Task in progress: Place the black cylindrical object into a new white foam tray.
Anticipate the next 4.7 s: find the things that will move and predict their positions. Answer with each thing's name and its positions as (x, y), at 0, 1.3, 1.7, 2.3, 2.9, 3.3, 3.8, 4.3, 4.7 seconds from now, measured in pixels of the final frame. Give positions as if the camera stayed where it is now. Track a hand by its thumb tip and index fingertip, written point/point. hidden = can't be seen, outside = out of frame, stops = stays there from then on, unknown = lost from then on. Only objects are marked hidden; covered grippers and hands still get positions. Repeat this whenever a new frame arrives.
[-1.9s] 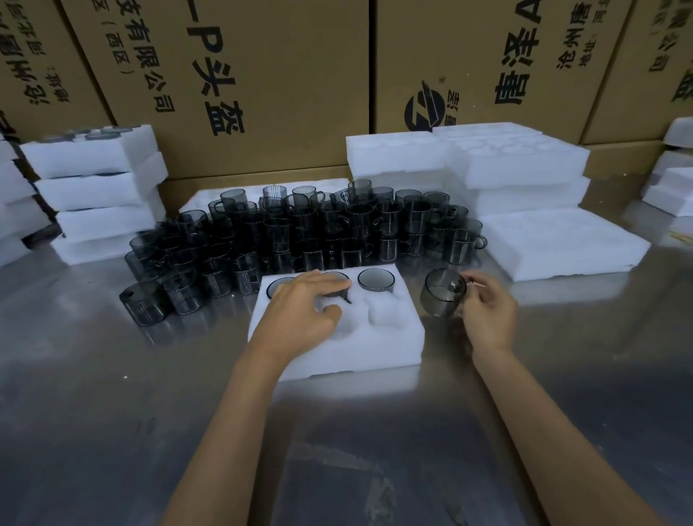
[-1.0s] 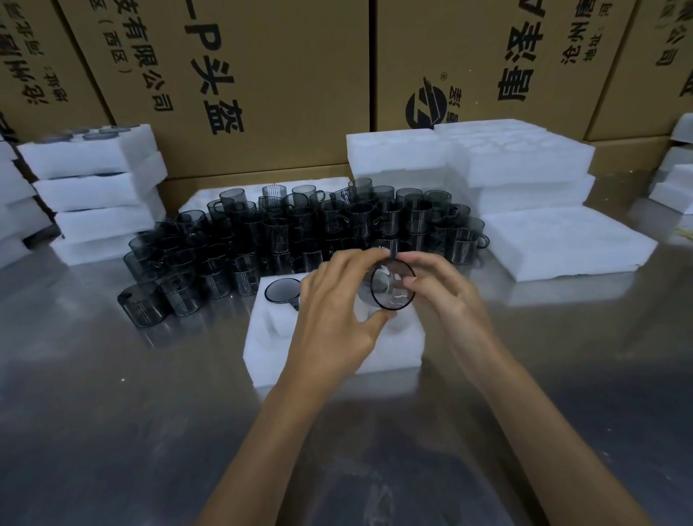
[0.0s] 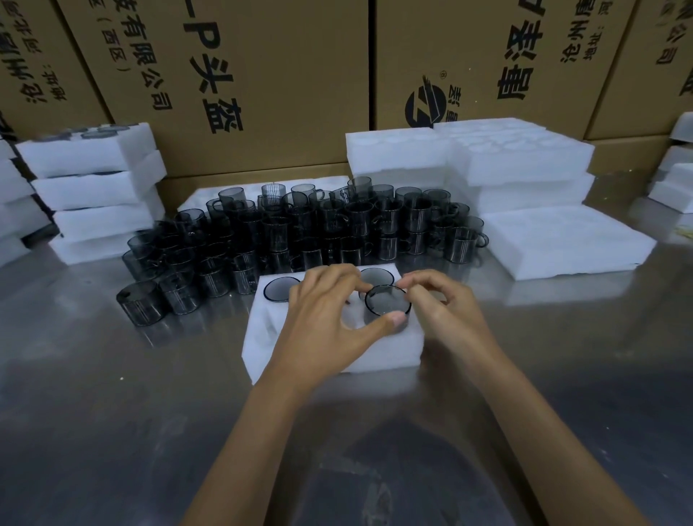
smoky black glass cup: (460, 245) (460, 245) (460, 245) (462, 251) (445, 249) (381, 267) (341, 299) (329, 304) (332, 317)
left hand: (402, 315)/(376, 292) (377, 313)/(373, 303) (346, 287)/(351, 271) (315, 289)/(319, 275) (339, 276)/(349, 259) (350, 257)/(355, 233) (326, 272)/(330, 275) (320, 276)/(320, 276) (322, 294)/(317, 281)
right hand: (407, 288)/(395, 286) (401, 312)/(395, 279) (458, 286)/(468, 257) (462, 268)/(467, 257) (426, 266)/(466, 224) (366, 286)/(399, 244) (319, 322)/(349, 283) (315, 327)/(339, 289) (323, 334)/(345, 306)

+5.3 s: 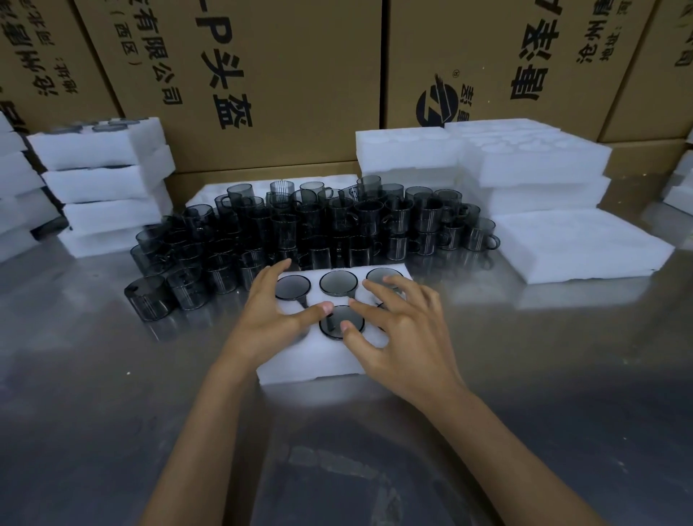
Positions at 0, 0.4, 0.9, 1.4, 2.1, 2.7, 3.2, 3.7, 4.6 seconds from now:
white foam tray: (342, 323) (373, 318) stops
smoky black glass cup: (342, 322) (373, 315) stops
smoky black glass cup: (253, 267) (253, 267) (253, 267) (262, 280) (333, 261) (360, 280) (332, 307) (326, 310) (325, 316)
left hand: (328, 302)/(294, 257) (317, 281)/(310, 255) (262, 288)/(251, 255) (282, 292)/(258, 279) (342, 283)/(304, 226) (343, 302)/(349, 246) (317, 274)/(319, 260) (310, 281)/(312, 273) (318, 295)/(298, 256)
right hand: (347, 323)/(354, 309) (355, 321)/(356, 309) (363, 314)/(358, 310) (367, 310)/(360, 303) (370, 290)/(370, 269) (353, 308)/(373, 251) (312, 336)/(345, 292) (315, 333)/(337, 287) (346, 319)/(340, 295)

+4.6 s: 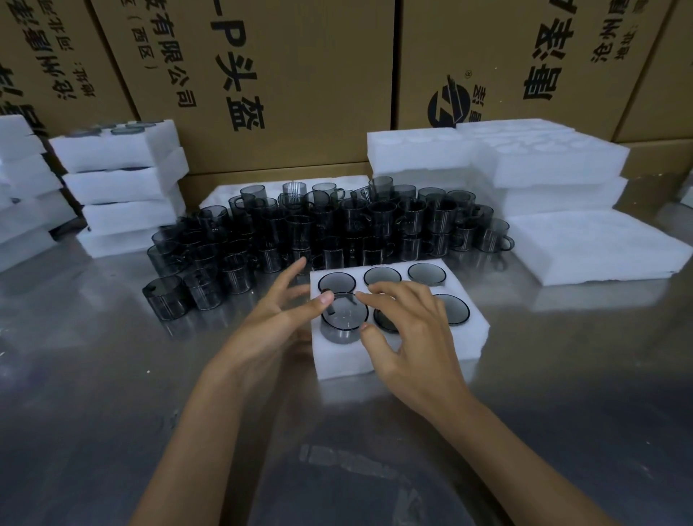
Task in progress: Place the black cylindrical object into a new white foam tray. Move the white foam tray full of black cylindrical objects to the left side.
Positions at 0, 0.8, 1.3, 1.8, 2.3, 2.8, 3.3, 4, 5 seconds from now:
white foam tray: (397, 318) (397, 318) (397, 318) (396, 317) (347, 253) (75, 221) (88, 274) (93, 277) (93, 277)
white foam tray: (597, 245) (597, 245) (597, 245) (597, 245) (597, 245) (597, 245) (597, 245) (597, 245) (615, 249)
smoky black glass cup: (448, 310) (448, 310) (448, 310) (448, 310) (404, 259) (98, 243) (111, 266) (114, 272) (114, 272)
smoky black glass cup: (393, 316) (393, 316) (393, 316) (393, 316) (344, 265) (19, 242) (54, 278) (57, 285) (57, 285)
smoky black glass cup: (344, 317) (345, 321) (343, 322) (344, 321) (281, 272) (46, 199) (68, 259) stops
left hand: (337, 295)/(315, 257) (335, 307)/(329, 292) (333, 310)/(324, 294) (343, 314)/(340, 318) (282, 273)/(283, 253) (98, 242)/(83, 271) (117, 259)/(86, 323) (159, 289)/(114, 289) (382, 301)/(378, 276)
right hand: (366, 320)/(357, 296) (365, 328)/(352, 302) (361, 329)/(349, 301) (468, 280)/(450, 296) (448, 258)/(427, 241) (426, 282)/(410, 282) (420, 280)/(400, 289) (419, 285)/(401, 293) (547, 275)/(559, 264)

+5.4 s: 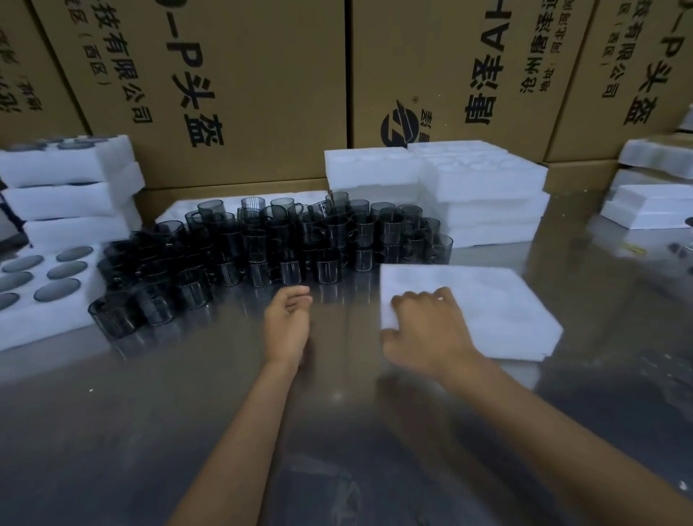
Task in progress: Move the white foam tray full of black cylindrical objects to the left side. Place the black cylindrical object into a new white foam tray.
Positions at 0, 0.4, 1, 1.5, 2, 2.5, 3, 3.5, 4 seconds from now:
white foam tray: (468, 310) (344, 326) (334, 331) stops
smoky black glass cup: (155, 303) (155, 303) (157, 303) (280, 272) (302, 284) (287, 277) (278, 286) (276, 292) (277, 299)
left hand: (305, 299)/(310, 289) (219, 300)/(219, 286) (186, 309)/(174, 303) (276, 276)/(255, 243) (284, 282)/(283, 262) (277, 294)/(276, 257) (274, 296)/(267, 258) (263, 290)/(266, 273) (256, 299)/(263, 287)
right hand: (390, 328)/(405, 328) (278, 365)/(294, 366) (313, 315)/(318, 303) (323, 277)/(324, 253) (325, 291)/(329, 286) (309, 300)/(309, 288) (293, 309)/(293, 295) (299, 321)/(293, 293) (293, 321)/(287, 299)

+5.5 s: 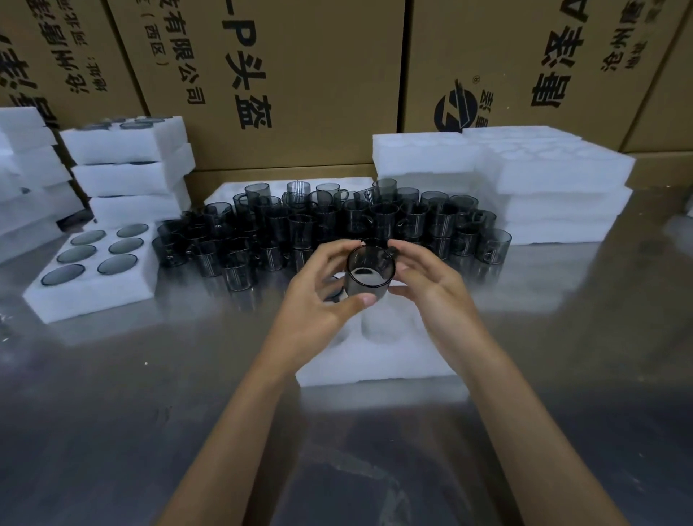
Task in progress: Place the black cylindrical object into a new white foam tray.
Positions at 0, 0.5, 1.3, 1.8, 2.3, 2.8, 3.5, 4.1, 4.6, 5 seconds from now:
smoky black glass cup: (369, 271) (358, 259) (372, 273) (375, 274) (372, 285) stops
smoky black glass cup: (239, 270) (239, 270) (239, 270) (239, 270) (239, 270) (245, 269) (257, 258) (397, 250) (421, 270) (422, 276)
left hand: (372, 299)/(361, 247) (352, 283)/(345, 229) (352, 275)/(356, 249) (360, 273)/(363, 249) (357, 283)/(360, 264) (267, 280)/(265, 248) (279, 265)/(242, 250) (395, 277)/(397, 219) (417, 287)/(413, 238) (419, 271)/(415, 246)
right hand: (398, 265)/(388, 243) (379, 284)/(390, 288) (393, 289)/(395, 291) (390, 296)/(387, 261) (398, 294)/(381, 277) (428, 274)/(422, 243) (447, 275)/(438, 265) (424, 260)/(423, 260) (440, 287)/(435, 287) (442, 289)/(436, 264)

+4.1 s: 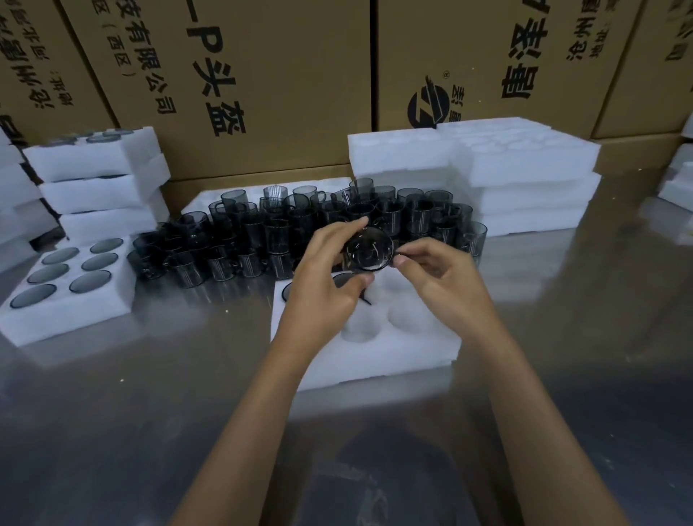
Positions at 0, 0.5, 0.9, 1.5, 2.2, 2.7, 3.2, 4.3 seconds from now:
smoky black glass cup: (368, 249) (396, 268) (397, 273) (392, 280) (386, 280) stops
smoky black glass cup: hidden hidden hidden hidden (256, 230) (287, 236) (334, 274) (301, 331)
left hand: (367, 277)/(364, 219) (392, 285)/(386, 236) (393, 269)/(389, 244) (382, 274)/(380, 252) (275, 238)/(268, 215) (287, 249)/(291, 245) (309, 259)/(301, 259) (281, 312)/(274, 293)
right hand: (395, 258)/(393, 258) (415, 283)/(409, 284) (418, 286)/(410, 261) (418, 292)/(412, 265) (412, 293)/(406, 267) (421, 259)/(411, 235) (314, 299)/(338, 258) (285, 352)/(292, 307)

